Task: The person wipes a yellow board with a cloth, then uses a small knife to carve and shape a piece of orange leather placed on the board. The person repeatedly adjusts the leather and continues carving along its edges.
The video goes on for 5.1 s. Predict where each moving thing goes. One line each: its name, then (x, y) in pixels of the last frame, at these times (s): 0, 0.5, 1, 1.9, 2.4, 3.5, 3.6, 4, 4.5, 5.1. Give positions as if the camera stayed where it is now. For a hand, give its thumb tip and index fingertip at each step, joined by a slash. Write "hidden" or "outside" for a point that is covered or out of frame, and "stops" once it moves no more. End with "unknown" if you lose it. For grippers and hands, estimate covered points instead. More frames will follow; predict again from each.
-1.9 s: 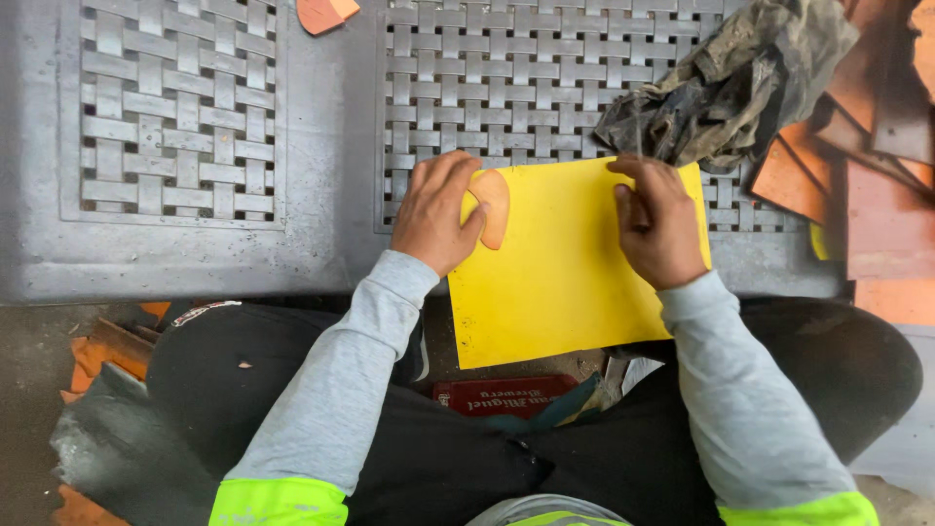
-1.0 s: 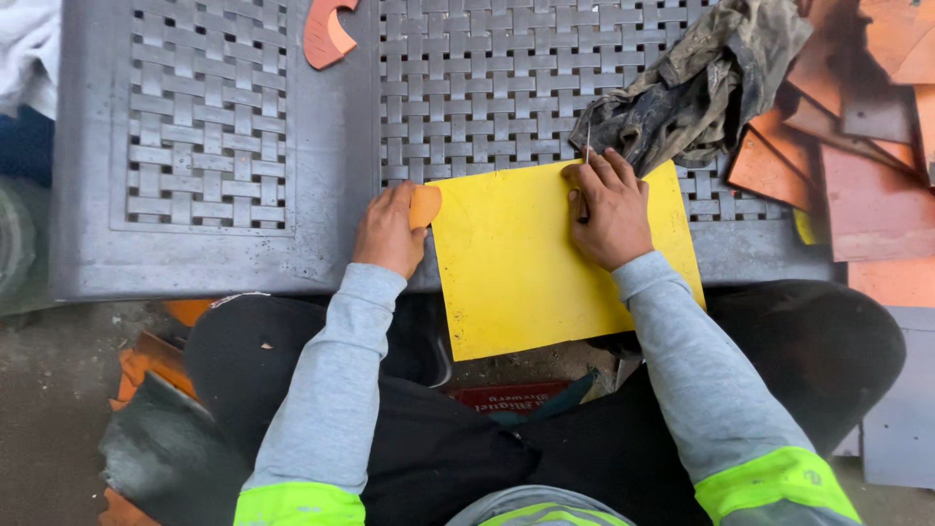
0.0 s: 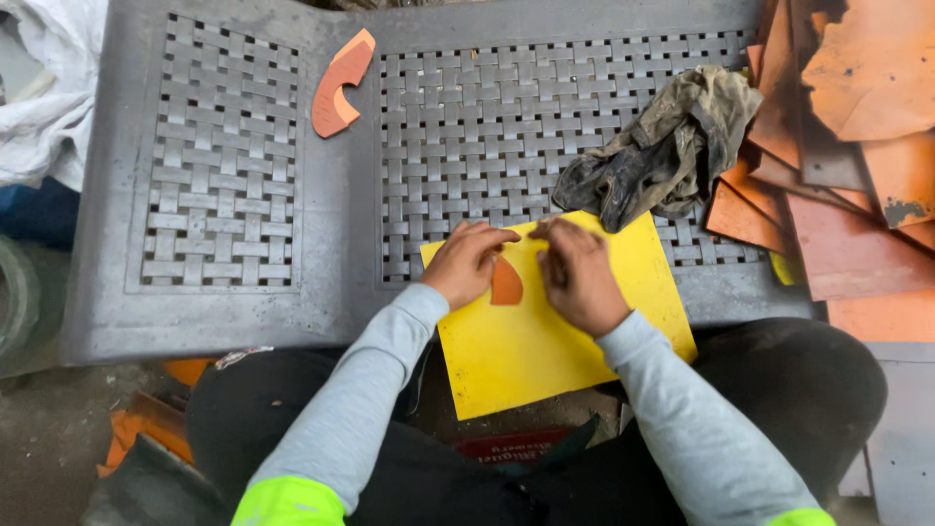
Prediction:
yellow board: (558, 311) (559, 299) (557, 293) stops
small curved orange leather piece: (505, 281) (499, 256) (501, 251) stops
small awl-like knife with wooden handle: (557, 266) (519, 252) stops
left hand: (488, 256)/(512, 240) (468, 238)/(485, 222) (480, 237)/(491, 222) (479, 233)/(489, 220) (479, 234)/(489, 221) (461, 232)/(484, 225) stops
right hand: (545, 260)/(537, 241) (515, 294)/(508, 267) (508, 291)/(506, 262) stops

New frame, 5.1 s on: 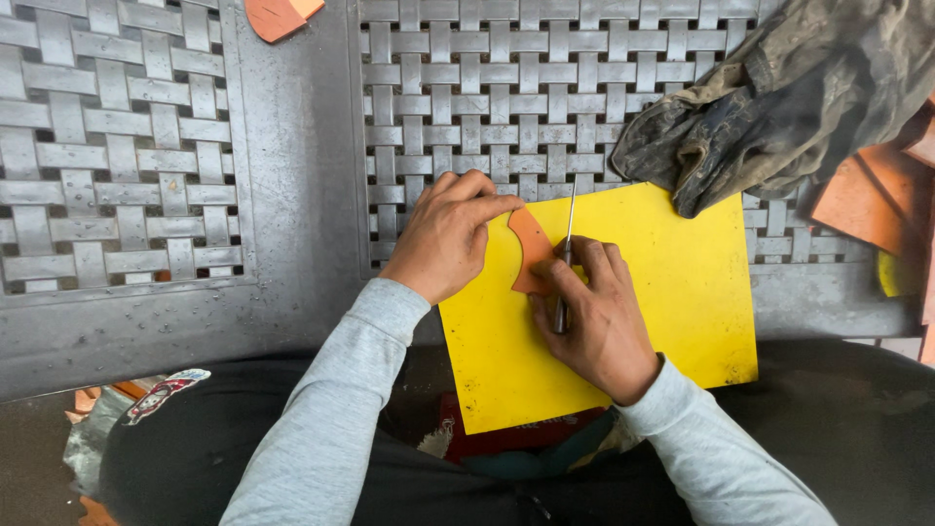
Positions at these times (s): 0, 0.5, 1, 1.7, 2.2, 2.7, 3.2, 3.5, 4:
small curved orange leather piece: (532, 248) (533, 248) (533, 249) (540, 244) (539, 253) (546, 254) stops
small awl-like knife with wooden handle: (567, 254) (568, 254) (568, 252) (565, 253) (595, 264) (639, 231) (602, 235) stops
left hand: (478, 225)/(516, 205) (478, 226)/(516, 206) (480, 222)/(515, 189) (522, 275)/(521, 249) (525, 293)/(524, 266) (541, 288)/(533, 247) (529, 286)/(529, 251) (530, 288)/(527, 265) (544, 290)/(539, 242)
right hand: (536, 303)/(542, 270) (536, 303)/(542, 270) (537, 302)/(543, 271) (543, 303)/(545, 258) (567, 307)/(569, 252) (619, 215)/(603, 215) (584, 224)/(578, 227) (585, 222)/(578, 227) (582, 234)/(584, 238)

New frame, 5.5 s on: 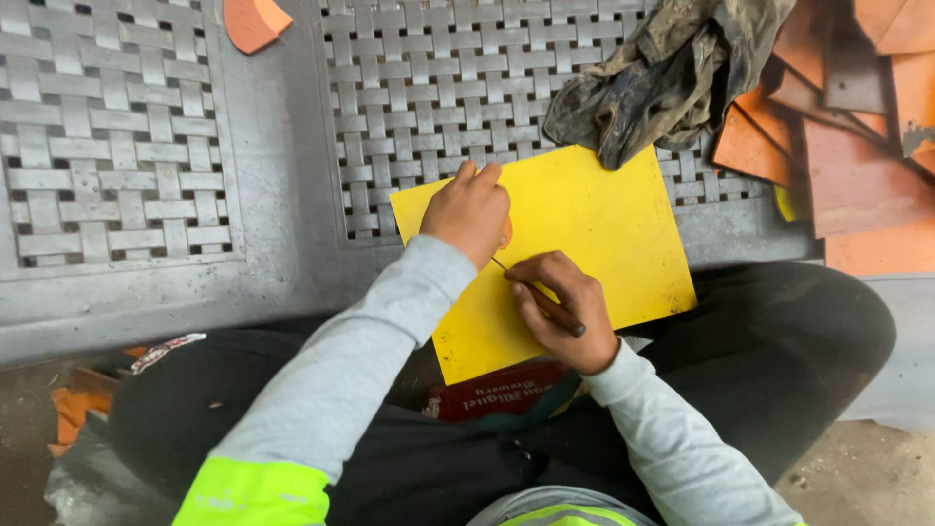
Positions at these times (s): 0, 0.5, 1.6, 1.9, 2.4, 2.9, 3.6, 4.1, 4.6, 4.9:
small curved orange leather piece: (505, 228) (508, 235) (506, 237) (492, 235) (472, 231) (487, 239) (484, 236) (485, 239) (482, 234) (474, 229)
small awl-like knife with wooden handle: (538, 297) (534, 298) (530, 298) (610, 249) (488, 155) (462, 175) (465, 175) (449, 166) (431, 154) (464, 121)
left hand: (494, 233)/(489, 227) (495, 231)/(488, 224) (494, 235)/(487, 221) (493, 228)/(487, 224) (516, 242)/(489, 208) (539, 227)/(531, 207) (541, 247)/(535, 238) (540, 247)/(537, 241) (533, 241)/(523, 222) (518, 230)/(496, 206)
right hand: (522, 288)/(516, 273) (511, 286)/(503, 269) (510, 289)/(515, 282) (577, 235)/(589, 230) (456, 175)/(473, 157) (446, 186)/(463, 182) (449, 188)/(462, 184) (440, 190)/(459, 176) (417, 176)/(421, 162) (444, 137)/(458, 131)

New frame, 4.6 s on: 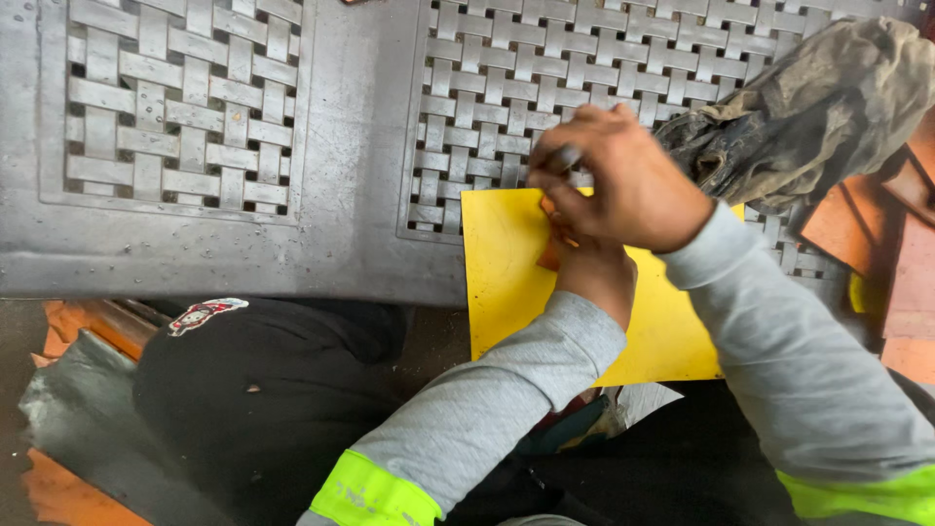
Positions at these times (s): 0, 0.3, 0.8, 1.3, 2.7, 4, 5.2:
yellow board: (608, 288) (608, 288) (608, 288) (608, 288) (580, 291) (568, 290) (569, 287)
small curved orange leather piece: (551, 245) (549, 241) (549, 245) (553, 208) (527, 199) (559, 239) (559, 231)
small awl-like knife with wooden handle: (560, 165) (591, 134) (587, 127) (782, 196) (727, 197) (603, 230) (595, 232)
left hand: (605, 266)/(597, 243) (598, 253)/(579, 222) (599, 251)/(584, 218) (592, 240)/(579, 222) (501, 189)/(516, 178) (524, 216)/(553, 201) (500, 225)/(533, 208)
right hand: (538, 185)/(545, 170) (567, 147)/(579, 142) (565, 140)/(574, 137) (726, 186)/(731, 179) (698, 219)/(707, 193) (570, 292)/(577, 246) (565, 287)/(571, 252)

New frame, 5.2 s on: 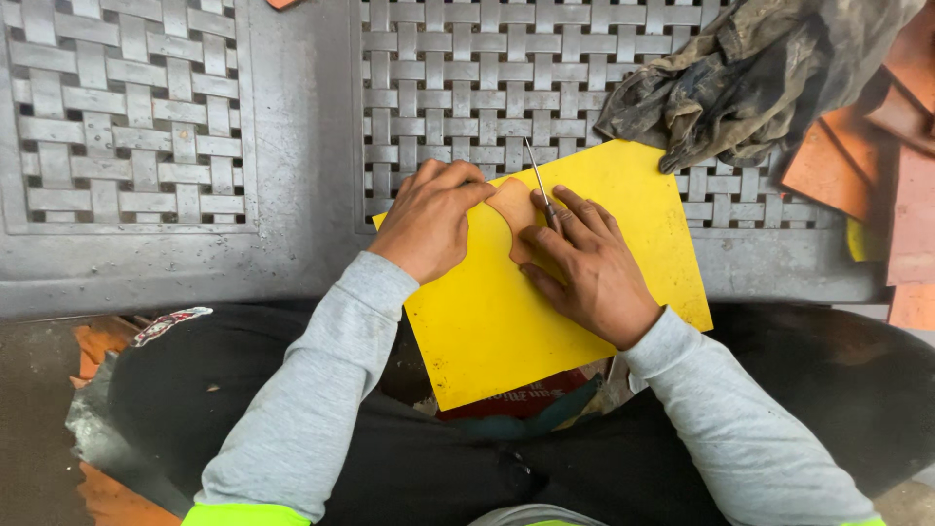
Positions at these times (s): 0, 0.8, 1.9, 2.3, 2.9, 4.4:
small awl-like knife with wooden handle: (551, 212) (548, 212) (545, 210) (544, 210) (543, 210) (654, 165)
left hand: (455, 215)/(489, 194) (446, 208)/(481, 193) (444, 208)/(479, 197) (443, 212)/(479, 197) (445, 213)/(478, 198) (510, 255)/(512, 225)
right hand: (528, 272)/(528, 235) (527, 272)/(528, 235) (525, 271)/(523, 234) (525, 272)/(522, 235) (524, 271)/(523, 234) (630, 169)/(619, 150)

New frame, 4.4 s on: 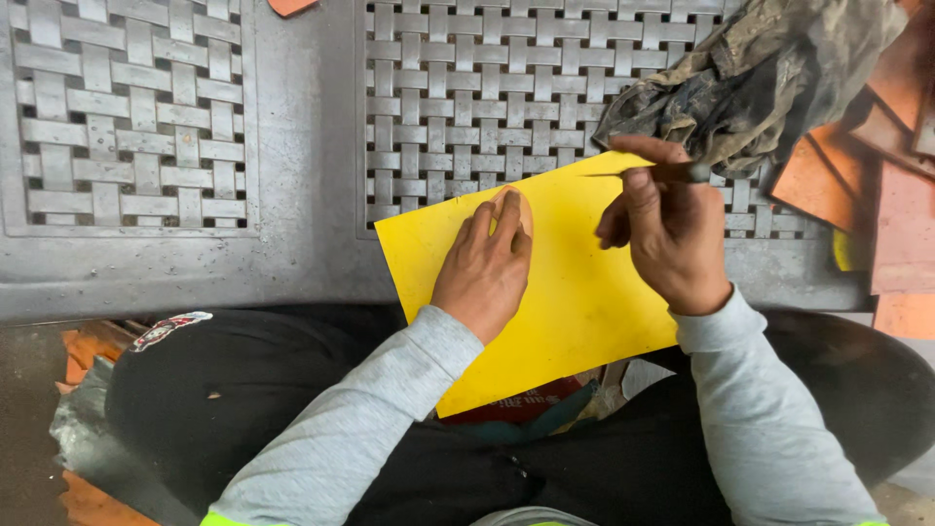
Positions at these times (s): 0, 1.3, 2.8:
small awl-like knife with wooden handle: (652, 174) (604, 208) (543, 340)
left hand: (508, 261)/(510, 230) (515, 256)/(515, 234) (514, 256)/(507, 252)
right hand: (628, 178)/(617, 159) (580, 199)/(584, 208) (532, 335)/(530, 318)

